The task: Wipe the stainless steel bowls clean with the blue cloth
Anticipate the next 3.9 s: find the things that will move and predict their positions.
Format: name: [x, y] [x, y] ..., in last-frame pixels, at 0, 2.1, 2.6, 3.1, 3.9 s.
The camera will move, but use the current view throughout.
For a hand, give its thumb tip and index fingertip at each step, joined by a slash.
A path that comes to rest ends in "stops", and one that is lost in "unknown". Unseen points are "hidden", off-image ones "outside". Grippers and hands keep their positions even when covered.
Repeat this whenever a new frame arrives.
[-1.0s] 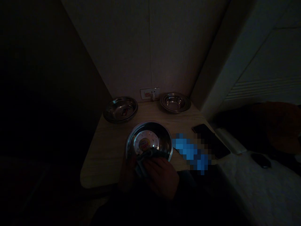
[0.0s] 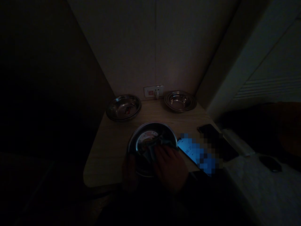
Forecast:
large stainless steel bowl: [152, 149] hidden [143, 139] hidden hidden
blue cloth: [154, 149] [168, 153] [155, 159] [151, 153] [151, 165]
right hand: [154, 161]/[153, 147] [174, 161]/[165, 152] [158, 173]/[149, 165] [151, 159]/[146, 154] [161, 169]/[150, 166]

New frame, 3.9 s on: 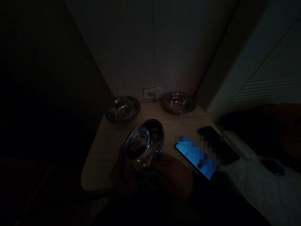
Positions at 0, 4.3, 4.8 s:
blue cloth: [150, 168] [148, 163] [159, 158]
right hand: [160, 173]/[149, 169] [149, 178]/[141, 166] [157, 182]/[150, 167]

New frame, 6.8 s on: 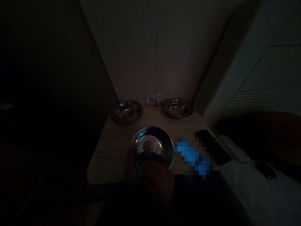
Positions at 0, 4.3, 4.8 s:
blue cloth: [145, 161] [137, 146] [151, 158]
right hand: [143, 180]/[138, 163] [138, 159]/[129, 150] [153, 173]/[146, 165]

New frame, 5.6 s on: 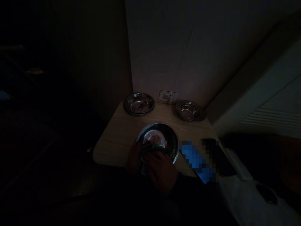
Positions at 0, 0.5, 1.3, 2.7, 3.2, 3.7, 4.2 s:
large stainless steel bowl: [158, 146] [158, 147] hidden [152, 142] [162, 145] [160, 144] [154, 141]
blue cloth: [149, 153] [164, 150] [147, 153] [152, 152] [164, 148] [166, 141] [148, 153]
right hand: [146, 165]/[141, 153] [162, 163]/[158, 159] [143, 173]/[141, 156] [151, 166]/[148, 154] [160, 156]/[158, 154] [160, 151]/[158, 151] [149, 169]/[145, 159]

